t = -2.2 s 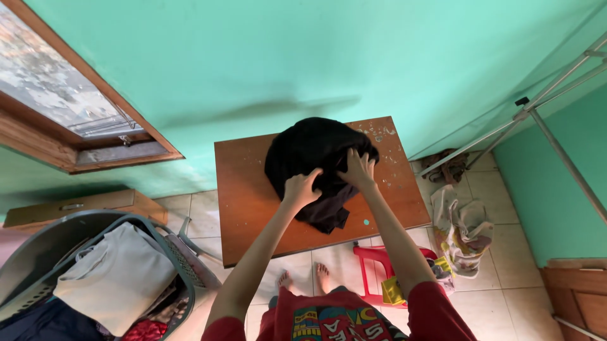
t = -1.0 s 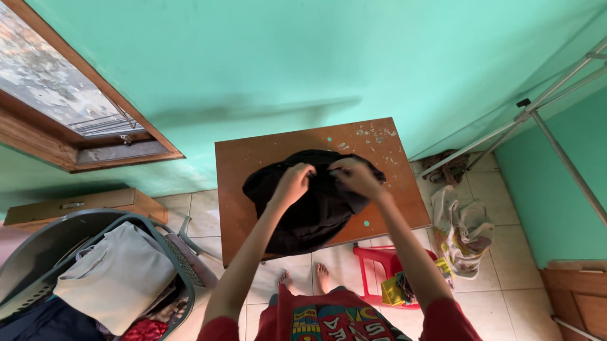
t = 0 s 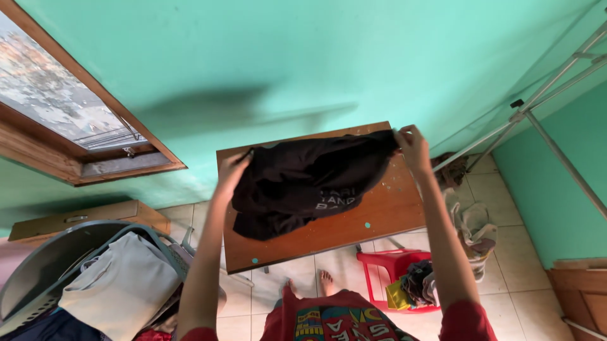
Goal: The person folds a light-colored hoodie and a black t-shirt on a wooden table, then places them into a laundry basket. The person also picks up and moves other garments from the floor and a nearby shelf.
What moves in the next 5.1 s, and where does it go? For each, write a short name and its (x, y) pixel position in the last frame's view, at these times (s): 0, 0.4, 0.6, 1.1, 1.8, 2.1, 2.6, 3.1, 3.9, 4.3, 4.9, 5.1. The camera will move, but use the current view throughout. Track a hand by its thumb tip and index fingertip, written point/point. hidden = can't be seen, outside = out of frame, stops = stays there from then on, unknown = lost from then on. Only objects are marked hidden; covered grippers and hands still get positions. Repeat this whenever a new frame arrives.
black t-shirt: (308, 180) (303, 192) (306, 202) (342, 135) (315, 159) (324, 157) (357, 151) (326, 193) (316, 188) (314, 177) (317, 183) (333, 161)
left hand: (247, 157)/(249, 156) (285, 161)/(297, 152) (311, 168)/(330, 156) (350, 80)/(342, 83) (303, 133)/(303, 101) (279, 144)/(269, 121) (297, 206)/(297, 171) (281, 148)/(293, 130) (271, 149)/(277, 154) (279, 145)/(286, 153) (255, 147)/(261, 153) (245, 139)/(254, 136)
right hand: (398, 135)/(400, 134) (319, 175)/(328, 165) (322, 188)/(322, 176) (404, 65)/(421, 37) (318, 180)/(315, 175) (364, 132)/(363, 124) (454, 65)/(461, 66) (383, 145)/(379, 135) (330, 184)/(332, 181) (319, 201)/(319, 199) (365, 146)/(359, 141) (458, 103)/(478, 93)

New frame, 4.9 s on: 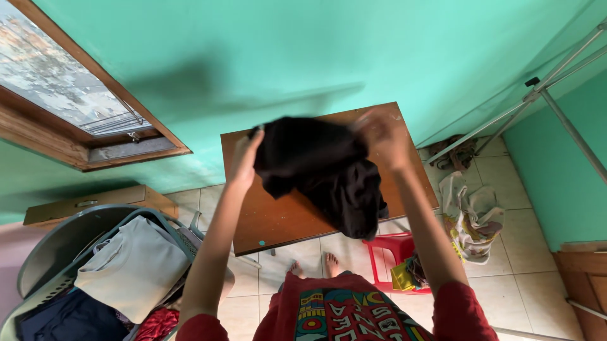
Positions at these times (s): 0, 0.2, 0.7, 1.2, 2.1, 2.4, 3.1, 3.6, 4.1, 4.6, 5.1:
black t-shirt: (322, 166) (339, 143) (303, 189) (295, 189) (301, 175) (311, 177) (303, 182) (289, 153) (282, 101) (286, 25) (305, 80)
left hand: (260, 130)/(266, 136) (250, 121)/(259, 119) (263, 212)/(254, 217) (266, 236)/(263, 225) (211, 213)/(214, 205) (215, 204)/(210, 198) (213, 216)/(210, 207) (139, 119)/(140, 116) (122, 41)/(120, 21) outside/(54, 17) outside
right hand: (372, 127)/(366, 123) (472, 78)/(494, 68) (370, 224)/(381, 224) (388, 144)/(393, 146) (400, 139)/(396, 138) (423, 125)/(415, 128) (392, 173)/(391, 169) (415, 94)/(400, 101) (515, 4)/(503, 4) outside outside

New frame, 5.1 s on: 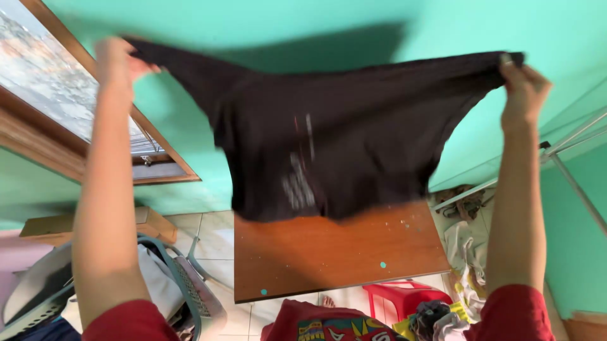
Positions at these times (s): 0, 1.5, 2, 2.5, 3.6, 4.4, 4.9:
black t-shirt: (327, 137) (339, 207) (338, 207) (352, 136) (336, 231) (347, 225) (346, 245)
left hand: (130, 43)/(140, 42) (254, 190)/(252, 186) (244, 217)/(235, 223) (203, 99)/(204, 98) (225, 228)/(228, 224) (272, 156)/(268, 155) (258, 250)/(256, 237)
right hand: (504, 65)/(502, 67) (444, 210)/(438, 199) (433, 247)/(446, 222) (504, 139)/(529, 120) (454, 226)/(454, 220) (450, 176)/(449, 178) (457, 245)/(458, 241)

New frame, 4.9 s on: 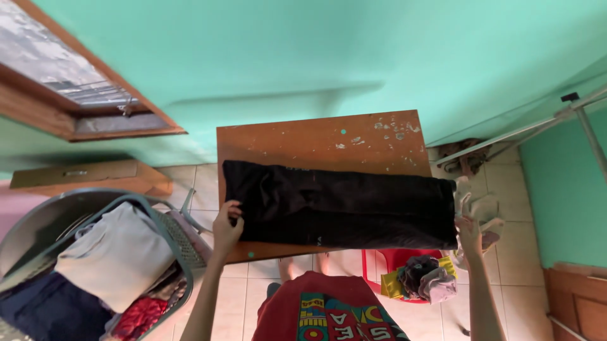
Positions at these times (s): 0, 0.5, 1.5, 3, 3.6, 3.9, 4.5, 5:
black t-shirt: (337, 207) (335, 208) (335, 212) (328, 212) (349, 213) (354, 219) (309, 213) (311, 222)
left hand: (242, 214)/(239, 201) (271, 197)/(256, 192) (252, 190)/(246, 193) (285, 206)/(292, 192) (312, 216)/(312, 195) (298, 201)/(303, 189) (264, 207)/(266, 197) (285, 210)/(284, 199)
right hand: (455, 210)/(457, 205) (446, 203)/(459, 204) (275, 235)/(273, 228) (421, 210)/(448, 210) (461, 202)/(475, 201) (431, 183)/(446, 175) (331, 202)/(335, 183) (347, 195)/(345, 197)

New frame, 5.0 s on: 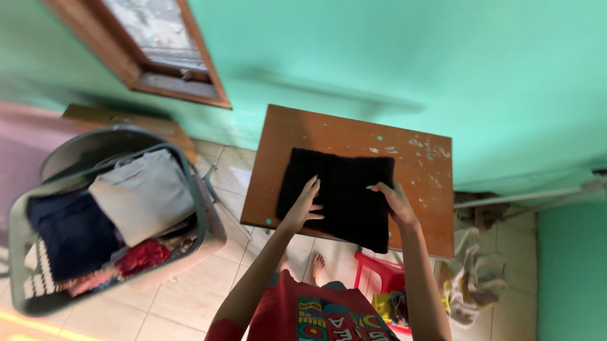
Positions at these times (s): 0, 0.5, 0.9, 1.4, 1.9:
black t-shirt: (340, 197) (195, 243) (122, 281) outside outside
left hand: (315, 185)/(314, 178) (186, 239)/(214, 219) (120, 290)/(134, 267) outside (143, 235)/(135, 203)
right hand: (375, 188)/(371, 190) (249, 249)/(247, 241) (195, 220)/(191, 213) (82, 214)/(88, 200) (168, 225)/(189, 197)

